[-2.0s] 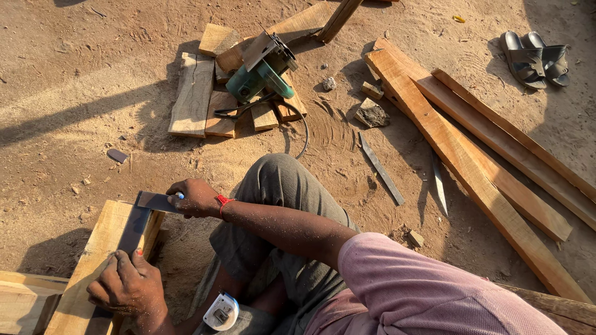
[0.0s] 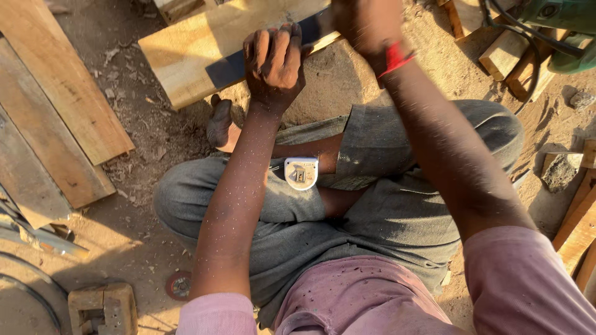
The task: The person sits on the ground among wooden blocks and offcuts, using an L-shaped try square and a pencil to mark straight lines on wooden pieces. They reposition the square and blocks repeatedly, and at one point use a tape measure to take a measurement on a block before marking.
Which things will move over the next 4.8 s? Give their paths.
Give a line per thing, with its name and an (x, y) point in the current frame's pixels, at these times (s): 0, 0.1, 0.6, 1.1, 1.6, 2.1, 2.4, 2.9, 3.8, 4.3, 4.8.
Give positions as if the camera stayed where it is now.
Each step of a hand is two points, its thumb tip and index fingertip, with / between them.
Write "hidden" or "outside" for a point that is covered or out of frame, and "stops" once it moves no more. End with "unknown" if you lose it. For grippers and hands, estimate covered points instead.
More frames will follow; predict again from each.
dark metal try square: (305, 32) (291, 39) (317, 26) (302, 8) outside outside outside outside (315, 19) (310, 18) (306, 16)
blue and white pen: hidden outside (410, 19) (400, 19) (397, 8) outside outside (292, 2) (394, 20) (397, 18) outside
left hand: (293, 44)/(293, 31) (296, 49)/(295, 36) (302, 46)/(293, 28) (261, 2)/outside (268, 1)/outside outside outside outside (316, 40)/(311, 20) (320, 41)/(311, 19) (308, 41)/(308, 19)

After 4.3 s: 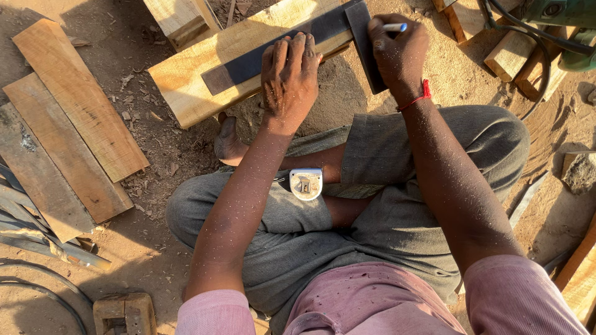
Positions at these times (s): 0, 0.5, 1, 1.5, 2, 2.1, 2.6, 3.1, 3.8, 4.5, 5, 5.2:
dark metal try square: (307, 34) (303, 33) (265, 59) (301, 37) (279, 50) (285, 43) (322, 34) (316, 26) (324, 21) (319, 14) stops
blue and white pen: (393, 28) (332, 8) outside outside outside outside (391, 32) (383, 75) (414, 48) outside outside (397, 17)
left hand: (318, 56)/(308, 36) (307, 56)/(305, 35) (305, 61)/(306, 45) (310, 52)/(299, 48) (313, 60)/(302, 42) (315, 55)/(304, 39) (331, 53)/(314, 37) (322, 37)/outside (345, 40)/outside (343, 37)/outside (342, 37)/outside (309, 26)/outside
right hand: (375, 14)/(374, 13) outside/(341, 13) (290, 31)/(299, 18) outside outside outside (366, 34)/(364, 44) (363, 62)/(353, 71) (401, 25)/(394, 32) outside outside (377, 19)/(376, 14)

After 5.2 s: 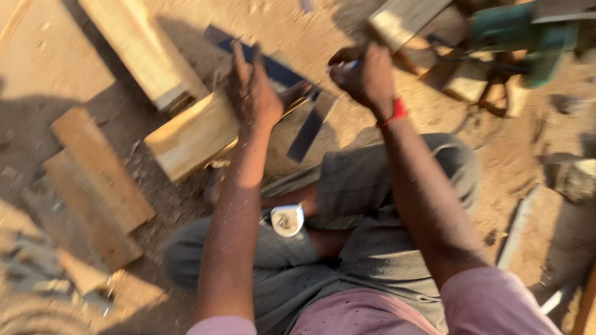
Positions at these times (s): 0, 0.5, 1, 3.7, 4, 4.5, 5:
dark metal try square: (281, 74) (302, 67) (267, 92) (317, 56) (324, 44) (323, 70) (317, 72)
blue and white pen: (346, 66) (345, 83) (383, 60) (351, 83) (365, 77) (353, 86) (351, 78)
pale yellow wooden block: (219, 121) (219, 121) (219, 121) (219, 121) (219, 121) (227, 110) (146, 60)
left hand: (276, 82)/(253, 43) (304, 100)/(277, 59) (228, 41)/(213, 57) (277, 61)/(253, 42) (249, 106)/(216, 59) (238, 140)/(202, 73) (168, 40)/(124, 42)
right hand: (329, 70)/(328, 66) (330, 82)/(326, 81) (379, 61)/(360, 40) (351, 66)/(323, 87) (339, 72)/(351, 78) (342, 87)/(360, 83) (333, 79)/(348, 67)

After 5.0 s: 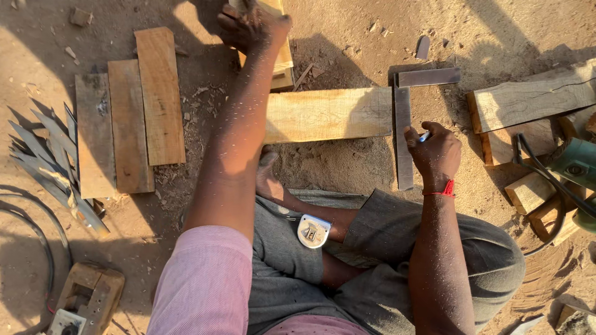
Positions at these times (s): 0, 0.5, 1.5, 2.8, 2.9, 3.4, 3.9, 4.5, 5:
blue and white pen: (424, 137) (450, 129) (454, 130) (450, 135) (435, 130) (414, 134) (413, 133) (413, 145) (390, 155)
white tape measure: (313, 232) (313, 232) (313, 232) (313, 232) (313, 232) (313, 232) (313, 232) (315, 234) (315, 157)
pale yellow wooden block: (263, 28) (266, 62) stops
orange-brown wooden plank: (160, 96) (169, 133) (173, 118) (310, 113) (309, 111) (316, 117) (316, 120) (305, 123) (305, 123)
left hand: (279, 16)/outside (150, 106)/(137, 110) (170, 126)/(184, 113) (326, 132)/(321, 71) (324, 131)/(316, 71) (312, 144)/(322, 83) (309, 143)/(323, 82) (316, 237)/(322, 205) (324, 152)/(323, 130)
right hand: (408, 129)/(425, 125) (439, 129)/(431, 125) (440, 129)/(434, 117) (434, 118)/(430, 106) (421, 118)/(417, 107) (401, 125)/(395, 114) (401, 122)/(396, 112) (397, 132)/(396, 121) (364, 155)/(372, 143)

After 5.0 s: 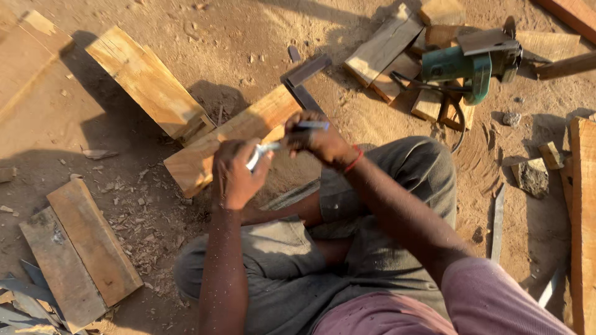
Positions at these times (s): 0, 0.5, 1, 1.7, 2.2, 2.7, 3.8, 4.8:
blue and white pen: (311, 126) (310, 77) (321, 75) (310, 87) (303, 89) hidden (310, 85) hidden
white tape measure: (255, 156) (196, 158) (189, 161) (192, 159) (190, 160) (190, 160) (189, 160) (300, 237)
left hand: (262, 152)/(252, 137) (202, 156)/(198, 152) (198, 156)/(190, 153) (200, 154)/(194, 153) (200, 155)/(194, 153) (200, 154)/(195, 153) (198, 152)/(192, 152) outside
right hand: (293, 137)/(294, 126) (292, 86)/(296, 81) (298, 74)/(298, 70) (300, 96)/(300, 94) (291, 100)/(293, 98) unknown

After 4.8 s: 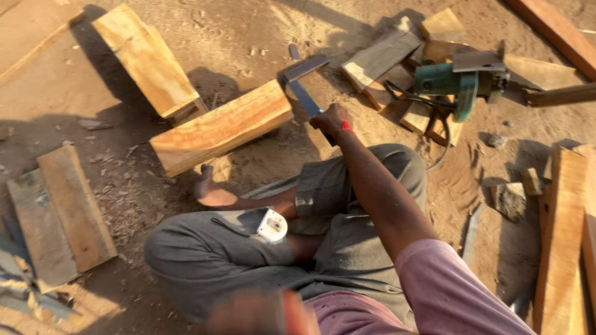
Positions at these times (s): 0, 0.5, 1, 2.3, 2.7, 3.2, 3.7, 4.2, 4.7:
dark metal try square: (306, 100) (307, 54) (308, 39) (261, 118) (269, 114) (271, 116) (270, 115) (269, 112) (225, 94)
blue and white pen: hidden (333, 99) (337, 115) (303, 113) (303, 113) (298, 91) (286, 94) (266, 82) (327, 76)
right hand: (314, 124)/(323, 125) (320, 101)/(323, 94) (308, 102)/(314, 114) (287, 110)/(282, 101) (289, 110)/(282, 102) (286, 87)/(286, 86) (276, 95)/(274, 88) (261, 83)/(265, 83) (306, 71)/(302, 59)

